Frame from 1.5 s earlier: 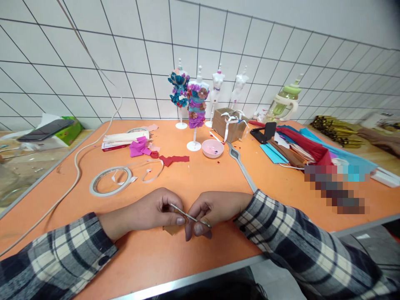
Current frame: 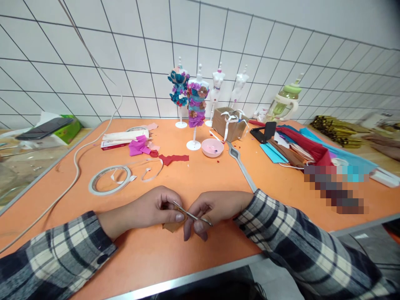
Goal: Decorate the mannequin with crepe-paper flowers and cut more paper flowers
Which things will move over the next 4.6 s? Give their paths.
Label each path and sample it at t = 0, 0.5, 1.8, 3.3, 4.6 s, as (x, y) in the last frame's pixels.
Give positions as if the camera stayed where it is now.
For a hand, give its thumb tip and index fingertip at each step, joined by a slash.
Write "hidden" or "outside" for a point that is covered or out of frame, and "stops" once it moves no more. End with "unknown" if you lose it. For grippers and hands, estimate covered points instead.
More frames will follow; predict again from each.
small metal scissors: (191, 215) (190, 216) (196, 181) (207, 161) (191, 189)
brown crepe-paper strip: (172, 225) (172, 226) (172, 200) (168, 206) (165, 179)
brown crepe-paper square: hidden hidden (182, 183) (198, 175) (198, 175)
left hand: (187, 218)/(174, 222) (186, 220)/(175, 223) (182, 186)/(178, 197) (185, 192)/(181, 165) (169, 171)/(170, 172)
right hand: (193, 233)/(187, 244) (192, 238)/(188, 243) (184, 196)/(184, 186) (199, 167)/(198, 164) (179, 202)/(183, 203)

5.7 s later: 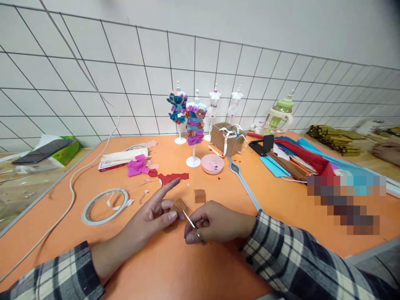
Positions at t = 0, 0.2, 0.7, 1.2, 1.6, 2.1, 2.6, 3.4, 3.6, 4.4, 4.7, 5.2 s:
small metal scissors: (192, 224) (191, 227) (191, 230) (193, 233) (192, 235) (193, 235) (193, 235) (192, 234) (193, 237) stops
brown crepe-paper strip: (175, 212) (171, 221) (176, 218) (173, 221) (172, 223) (171, 221) (170, 227) (165, 238) (165, 240) (164, 246) stops
left hand: (176, 210)/(176, 181) (180, 214)/(185, 197) (181, 220)/(186, 194) (180, 226)/(186, 217) (182, 232)/(180, 234) (182, 226)/(180, 232) (178, 223)/(185, 219) (179, 224)/(174, 226) (180, 229)/(173, 232) (184, 236)/(172, 238) (184, 238)/(172, 239) (185, 241)/(172, 241)
right hand: (184, 247)/(187, 243) (182, 253)/(184, 247) (183, 259)/(181, 249) (187, 266)/(184, 255) (187, 266)/(183, 259) (189, 267)/(183, 260) (189, 268)/(182, 258) (189, 267)/(184, 258) (190, 273)/(185, 263) (191, 275)/(186, 268) stops

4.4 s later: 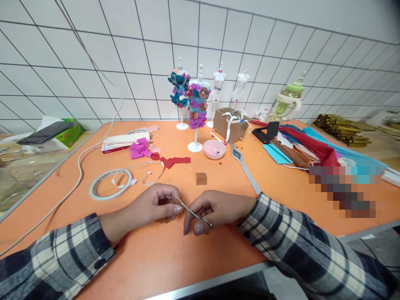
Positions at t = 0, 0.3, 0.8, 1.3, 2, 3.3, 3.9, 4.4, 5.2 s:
small metal scissors: (194, 214) (194, 214) (193, 214) (191, 215) (191, 215) (198, 180) (210, 164) (196, 187) (210, 164)
brown crepe-paper strip: (166, 219) (166, 219) (166, 220) (165, 221) (166, 223) (170, 211) (169, 210) (168, 215) (183, 182)
brown crepe-paper square: hidden hidden hidden hidden hidden (185, 186) (193, 193) stops
left hand: (185, 211)/(173, 213) (186, 213)/(174, 214) (187, 215)/(174, 216) (186, 215)/(175, 216) (188, 216)/(176, 217) (184, 190)/(180, 206) (183, 182)/(185, 169) (187, 191)/(187, 171) (186, 190)/(189, 195)
right hand: (192, 242)/(187, 238) (191, 241)/(187, 237) (191, 242)/(186, 238) (190, 238)/(185, 237) (188, 238)/(184, 235) (186, 192)/(186, 178) (203, 171)/(203, 162) (183, 201)/(183, 187) (196, 174)/(200, 160)

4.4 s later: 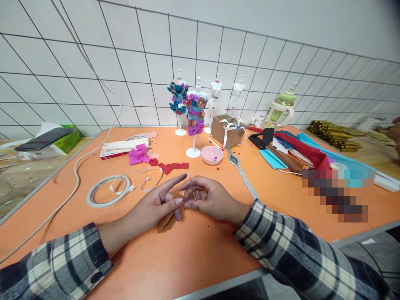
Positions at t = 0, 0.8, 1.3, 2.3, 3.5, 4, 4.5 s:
small metal scissors: (194, 193) (208, 170) (193, 205) (192, 212) (191, 219) stops
brown crepe-paper strip: (166, 222) (181, 188) (175, 189) (179, 196) (177, 204) (173, 214) (171, 217)
left hand: (185, 198)/(185, 177) (184, 196)/(187, 201) (178, 192)/(186, 182) (182, 199)/(179, 168) (176, 212)/(189, 190) (185, 210)/(175, 221) (183, 212)/(173, 223)
right hand: (181, 207)/(181, 193) (194, 180)/(198, 166) (182, 225)/(188, 226) (187, 236)/(185, 232) (192, 257)/(181, 243) (192, 255)/(181, 243) (191, 257)/(186, 241)

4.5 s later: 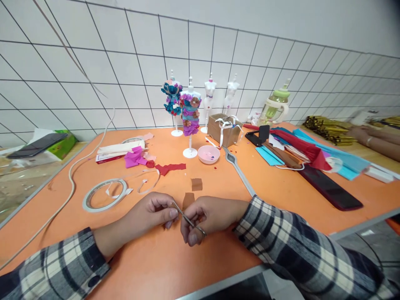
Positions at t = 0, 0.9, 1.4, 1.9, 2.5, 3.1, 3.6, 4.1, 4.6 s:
small metal scissors: (189, 220) (188, 223) (188, 224) (188, 224) (189, 214) (200, 179) (207, 169) (190, 195) (205, 174)
brown crepe-paper strip: (169, 219) (167, 228) (167, 231) (167, 232) (168, 229) (172, 212) (162, 213) (173, 203) (183, 193)
brown crepe-paper square: hidden hidden hidden hidden hidden (186, 191) (198, 190) hidden hidden
left hand: (180, 213)/(171, 225) (182, 220)/(176, 228) (182, 221)/(176, 231) (184, 222)/(178, 231) (183, 215)/(179, 228) (181, 197)/(177, 218) (175, 190)/(182, 200) (187, 198)/(184, 207) (184, 199)/(180, 211)
right hand: (189, 258)/(185, 243) (190, 261)/(184, 247) (190, 261)/(184, 247) (186, 250)/(183, 246) (183, 240)/(184, 231) (189, 189)/(191, 188) (194, 179)/(195, 177) (181, 205)/(175, 189) (192, 183)/(188, 172)

